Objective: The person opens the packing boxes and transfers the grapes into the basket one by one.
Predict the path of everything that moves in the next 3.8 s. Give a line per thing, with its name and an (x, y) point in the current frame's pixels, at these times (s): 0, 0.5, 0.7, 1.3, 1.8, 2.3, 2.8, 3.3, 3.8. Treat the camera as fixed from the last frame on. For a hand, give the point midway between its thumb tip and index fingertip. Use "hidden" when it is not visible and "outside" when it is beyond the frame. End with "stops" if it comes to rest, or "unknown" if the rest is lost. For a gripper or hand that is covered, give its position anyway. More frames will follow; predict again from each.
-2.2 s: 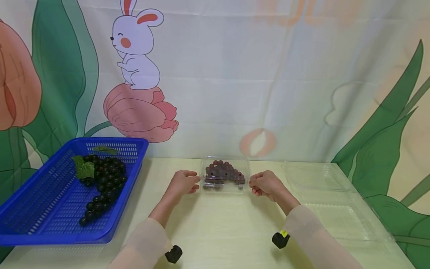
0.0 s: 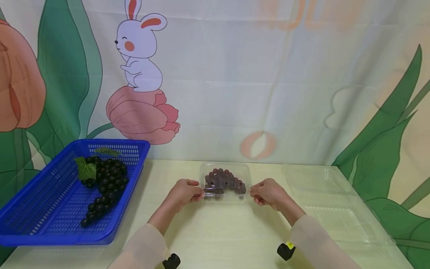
clear plastic clamshell box of red grapes: (225, 182) (225, 187) (225, 189) (224, 195) (224, 201) (224, 206) (224, 211) (224, 217) (223, 221)
left hand: (198, 182) (197, 186) (196, 188) (195, 193) (194, 198) (193, 203) (193, 208) (192, 215) (191, 218)
right hand: (241, 186) (241, 190) (241, 192) (241, 198) (241, 205) (242, 210) (242, 214) (243, 219) (244, 224)

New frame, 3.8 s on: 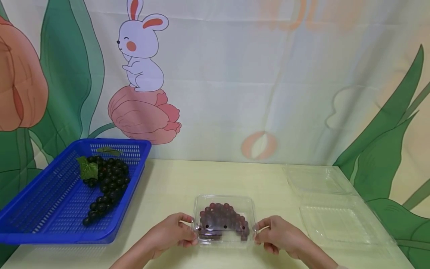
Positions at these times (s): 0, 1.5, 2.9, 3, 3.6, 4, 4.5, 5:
right hand: (245, 224) (245, 227) (240, 216) (237, 216) (220, 217) (208, 220) (201, 221) (197, 223)

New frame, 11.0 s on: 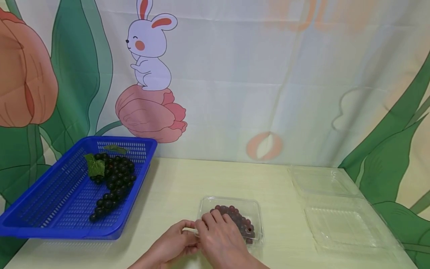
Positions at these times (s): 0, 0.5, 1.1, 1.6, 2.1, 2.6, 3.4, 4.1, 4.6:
right hand: (196, 221) (197, 220) (201, 218) (210, 216) (215, 219) (220, 219) (232, 220) (237, 221) (241, 224)

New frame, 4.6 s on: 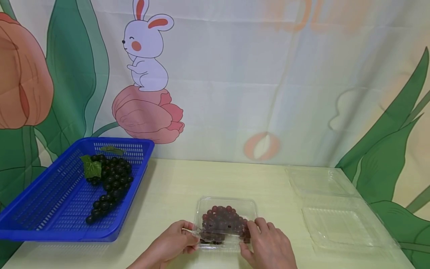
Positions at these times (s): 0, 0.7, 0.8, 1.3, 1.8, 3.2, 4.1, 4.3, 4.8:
right hand: (239, 225) (239, 225) (239, 225) (240, 224) (241, 223) (248, 197) (247, 179) stops

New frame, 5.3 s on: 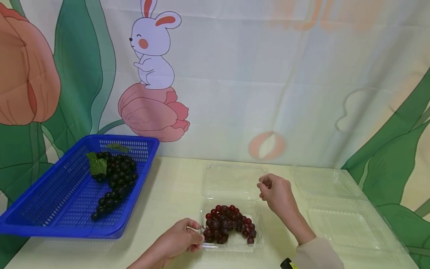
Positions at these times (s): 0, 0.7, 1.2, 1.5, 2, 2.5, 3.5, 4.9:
left hand: (199, 223) (199, 222) (199, 222) (199, 222) (199, 222) (199, 222) (197, 219) (201, 214)
right hand: (249, 178) (248, 183) (247, 184) (247, 184) (246, 186) stops

